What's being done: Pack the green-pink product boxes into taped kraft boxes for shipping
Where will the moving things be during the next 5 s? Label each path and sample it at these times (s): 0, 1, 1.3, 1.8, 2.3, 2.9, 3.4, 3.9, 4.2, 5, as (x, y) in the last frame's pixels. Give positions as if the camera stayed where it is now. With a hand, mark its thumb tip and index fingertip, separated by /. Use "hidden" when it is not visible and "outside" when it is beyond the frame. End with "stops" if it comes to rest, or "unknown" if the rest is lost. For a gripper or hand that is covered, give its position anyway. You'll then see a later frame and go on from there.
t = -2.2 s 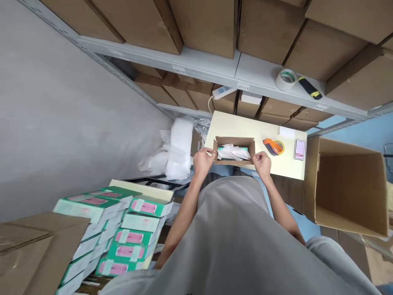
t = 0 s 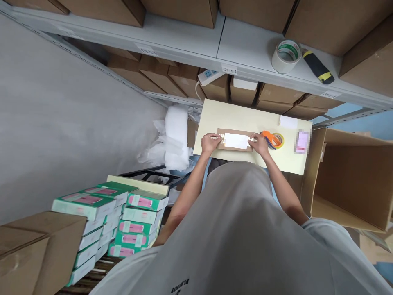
small kraft box with white labels: (235, 141) (236, 141) (237, 141) (234, 142) (224, 140) (224, 140) (224, 140) (224, 140) (224, 140) (229, 138)
orange and blue tape dispenser with yellow tape: (272, 140) (272, 140) (272, 139) (272, 132) (237, 129) (226, 142) (228, 144) (232, 152) (237, 142) (232, 138)
left hand: (221, 138)/(220, 138) (223, 140)/(220, 140) (218, 134)/(220, 133) (231, 141)/(235, 140) (234, 145)/(235, 142) (208, 141)/(206, 134) (217, 143)/(215, 141) (215, 142)/(214, 145) (209, 139)/(209, 141) (219, 140)/(218, 141)
right hand: (249, 141)/(250, 139) (255, 137)/(255, 138) (266, 145)/(270, 141) (269, 136)/(272, 135) (232, 138)/(234, 135) (223, 154)/(226, 144) (227, 159)/(231, 151) (233, 162)/(241, 157) (240, 151)/(248, 151) (232, 145)/(243, 146)

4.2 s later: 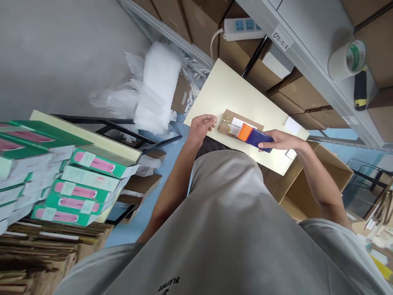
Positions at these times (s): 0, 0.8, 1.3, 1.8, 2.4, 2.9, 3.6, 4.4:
orange and blue tape dispenser with yellow tape: (254, 136) (246, 128) (247, 129) (271, 139) (279, 143) (269, 136) (267, 140) (267, 140)
left hand: (217, 119)/(215, 121) (223, 122)/(219, 122) (227, 123)/(222, 126) (224, 122)/(221, 122) (220, 122)/(218, 122) (220, 121)/(218, 120) (231, 132)/(222, 125) (222, 119)/(223, 118)
right hand: (258, 149)/(260, 149) (248, 138)/(254, 142) (246, 137)/(251, 142) (273, 147)/(273, 151) (273, 150)/(276, 151) (262, 141)/(263, 139) (245, 137)/(253, 138) (254, 141)/(252, 141)

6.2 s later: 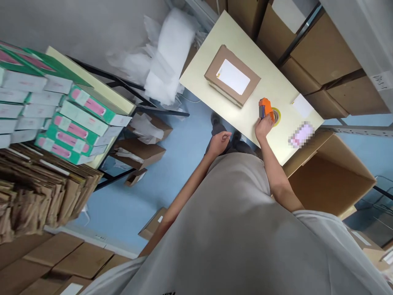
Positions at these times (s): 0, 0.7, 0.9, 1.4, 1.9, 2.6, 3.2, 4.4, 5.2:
small kraft box with white labels: (233, 77) (233, 77) (233, 77) (233, 77) (233, 77) (233, 77) (233, 77) (230, 67) (236, 73)
orange and blue tape dispenser with yellow tape: (268, 112) (264, 123) (259, 124) (255, 129) (254, 130) (259, 131) (259, 116) (253, 118) (267, 127)
left hand: (228, 137)/(232, 135) (251, 136)/(253, 131) (246, 136)/(247, 132) (238, 134)/(238, 124) (233, 136)/(234, 135) (222, 116)/(221, 119) (224, 93)/(226, 97) (236, 84)/(222, 71) (236, 86)/(222, 73)
right hand: (261, 117)/(263, 114) (257, 126)/(250, 127) (250, 131)/(245, 129) (252, 141)/(249, 134) (251, 141)/(247, 135) (255, 138)/(261, 137) (254, 122)/(260, 119) (249, 126)/(252, 124) (258, 133)/(263, 131)

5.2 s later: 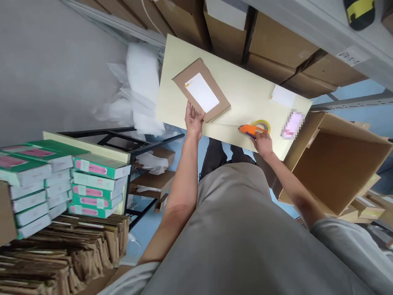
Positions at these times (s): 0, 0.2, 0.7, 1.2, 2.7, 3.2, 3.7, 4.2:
small kraft box with white labels: (201, 91) (201, 91) (200, 91) (206, 98) (207, 97) (206, 99) stops
orange and blue tape dispenser with yellow tape: (255, 129) (253, 110) (236, 108) (215, 126) (216, 125) (217, 126) (259, 104) (244, 100)
left hand: (206, 106)/(189, 94) (206, 106)/(190, 95) (197, 104)/(188, 89) (194, 96)/(190, 87) (189, 95)/(187, 87) (189, 93)/(188, 87) stops
right hand: (249, 137)/(253, 133) (249, 120)/(253, 114) (238, 116)/(234, 113) (217, 133)/(214, 129) (219, 132)/(217, 129) (220, 134)/(217, 130) (258, 111)/(259, 107) (243, 107)/(244, 103)

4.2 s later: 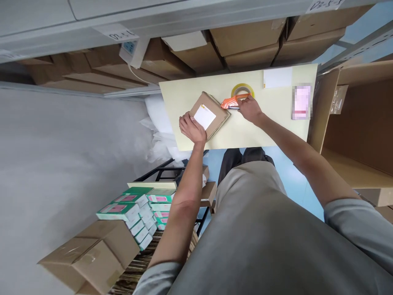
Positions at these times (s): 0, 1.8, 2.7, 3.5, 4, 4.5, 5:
small kraft box with white labels: (208, 116) (199, 131) (191, 130) (198, 128) (196, 127) (200, 131) (198, 126)
orange and blue tape dispenser with yellow tape: (238, 98) hidden (248, 114) stops
left hand: (191, 118)/(189, 112) (226, 130)/(226, 124) (223, 134)/(225, 126) (215, 134)/(207, 123) (216, 135)/(209, 123) (189, 101)/(188, 102) (179, 125)/(182, 120)

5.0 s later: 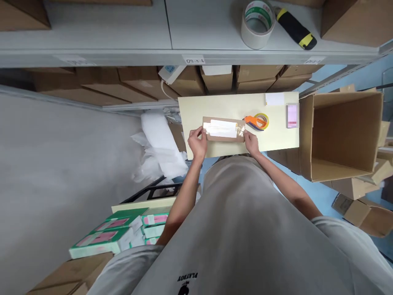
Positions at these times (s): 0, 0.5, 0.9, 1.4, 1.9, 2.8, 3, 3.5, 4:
orange and blue tape dispenser with yellow tape: (257, 122) (257, 122) (257, 122) (257, 122) (257, 122) (252, 110) (241, 79) (200, 15) (205, 18)
left hand: (203, 130)/(203, 127) (221, 133)/(215, 134) (216, 133)/(216, 135) (216, 136)/(214, 130) (213, 145)/(203, 133) (251, 121)/(247, 119) (239, 94)/(232, 87) (206, 101)/(200, 88) (211, 140)/(205, 138)
right hand: (245, 130)/(239, 136) (240, 128)/(247, 128) (241, 127)/(245, 126) (241, 131)/(241, 133) (249, 140)/(244, 131) (251, 120)/(251, 115) (243, 96)/(241, 82) (209, 33)/(202, 12) (240, 130)/(240, 130)

